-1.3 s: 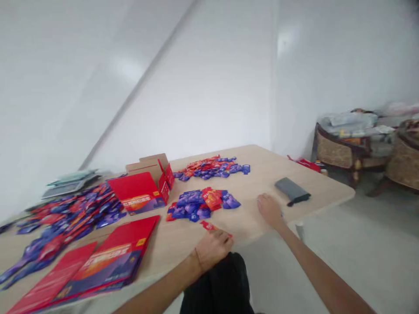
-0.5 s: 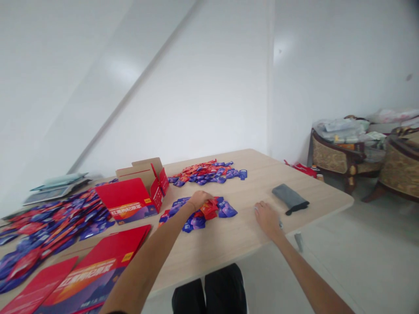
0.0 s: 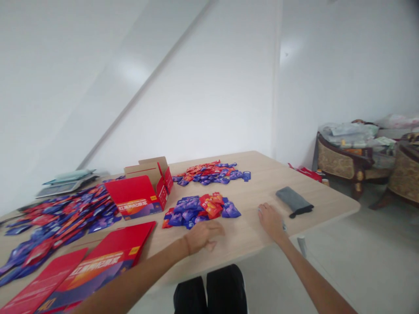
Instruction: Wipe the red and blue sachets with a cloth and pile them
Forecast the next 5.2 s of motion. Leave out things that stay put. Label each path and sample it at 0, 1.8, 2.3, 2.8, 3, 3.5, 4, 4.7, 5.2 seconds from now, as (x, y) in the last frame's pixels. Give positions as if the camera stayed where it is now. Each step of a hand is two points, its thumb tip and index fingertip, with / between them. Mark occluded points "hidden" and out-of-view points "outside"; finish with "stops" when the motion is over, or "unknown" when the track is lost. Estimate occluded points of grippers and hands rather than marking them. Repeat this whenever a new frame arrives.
red sachet: hidden hidden (185, 166) (199, 200) (201, 243) (203, 254) (199, 249) stops
small light grey cloth: (270, 220) hidden hidden (269, 221) (268, 220) (269, 219) (267, 218) (201, 262) (205, 235)

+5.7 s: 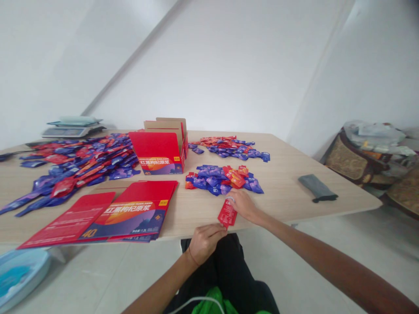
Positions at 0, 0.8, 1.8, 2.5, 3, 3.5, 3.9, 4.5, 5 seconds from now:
red sachet: (228, 213) (230, 218) (231, 222) (233, 216) (235, 208) (232, 206) (218, 215) (228, 185) (234, 165)
small light grey cloth: (232, 200) (259, 195) (237, 216) (274, 188) (289, 193) (295, 197) stops
left hand: (223, 235)/(229, 236) (217, 227)/(218, 227) (226, 236)/(229, 237) (233, 229)/(234, 224) (250, 218)/(242, 216) (255, 228)/(244, 219) (252, 230)/(252, 231) (264, 211)/(264, 213) (242, 159)/(246, 160)
right hand: (230, 198)/(227, 200) (252, 192)/(247, 190) (232, 214)/(227, 214) (270, 187)/(267, 186) (285, 188)/(284, 189) stops

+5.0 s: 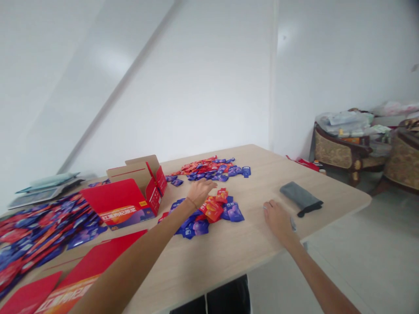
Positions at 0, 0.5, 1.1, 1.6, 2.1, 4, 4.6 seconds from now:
small light grey cloth: (278, 217) (278, 218) (278, 218) (275, 218) (275, 216) (270, 213) (281, 220)

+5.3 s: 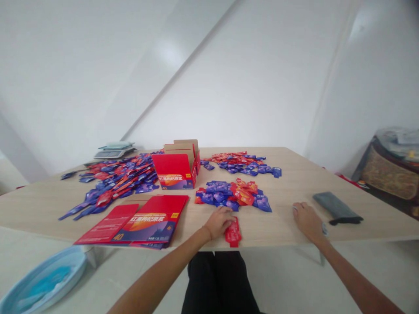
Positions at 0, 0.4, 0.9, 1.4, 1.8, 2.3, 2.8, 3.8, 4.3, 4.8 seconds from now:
red sachet: (232, 231) (232, 228) (235, 229) (232, 235) (233, 231) (235, 231) (234, 229) (229, 234) (234, 230) (245, 226)
small light grey cloth: (309, 220) (308, 220) (272, 214) (237, 228) (232, 235) (252, 210) (256, 207) (229, 232) (244, 215) (298, 212)
left hand: (229, 222)/(237, 220) (236, 255)/(238, 249) (229, 254)/(233, 252) (228, 251)/(233, 252) (227, 251)/(234, 252) (229, 251)/(233, 253) (223, 238)/(222, 239) (224, 248)/(230, 248) (224, 248)/(230, 248) (246, 233)/(244, 223)
right hand: (295, 209)/(295, 208) (294, 212)/(294, 207) (266, 214)/(264, 210) (236, 228)/(233, 231) (230, 233)/(226, 234) (247, 208)/(245, 209) (250, 206)/(247, 203) (228, 230)/(224, 231) (243, 214)/(239, 214) (294, 208)/(290, 207)

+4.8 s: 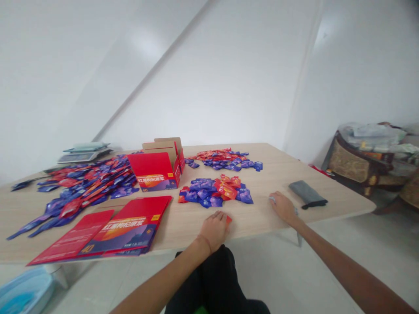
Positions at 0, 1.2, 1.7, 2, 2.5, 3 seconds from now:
red sachet: (228, 221) (228, 228) (227, 225) (223, 198) (225, 177) (221, 176)
left hand: (229, 227)/(228, 218) (238, 249)/(240, 253) (235, 244)/(234, 253) (227, 204)/(227, 210) (222, 173)/(223, 176) (225, 182)/(225, 180)

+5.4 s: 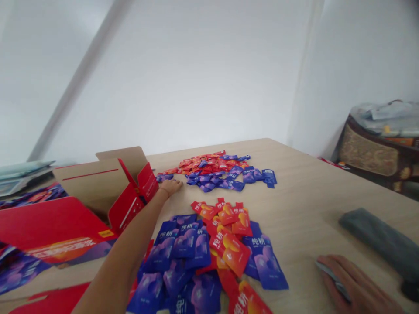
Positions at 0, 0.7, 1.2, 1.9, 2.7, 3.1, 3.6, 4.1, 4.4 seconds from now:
blue sachet: (177, 185) (175, 205) outside outside outside outside outside outside outside
small light grey cloth: (335, 282) (338, 286) (341, 284) (317, 286) outside outside outside outside outside
left hand: (182, 189)/(181, 184) (172, 200)/(168, 184) outside unknown
right hand: (331, 288)/(319, 269) (326, 273)/(313, 259) (328, 275)/(316, 262) (312, 290)/(306, 270) outside outside outside outside outside

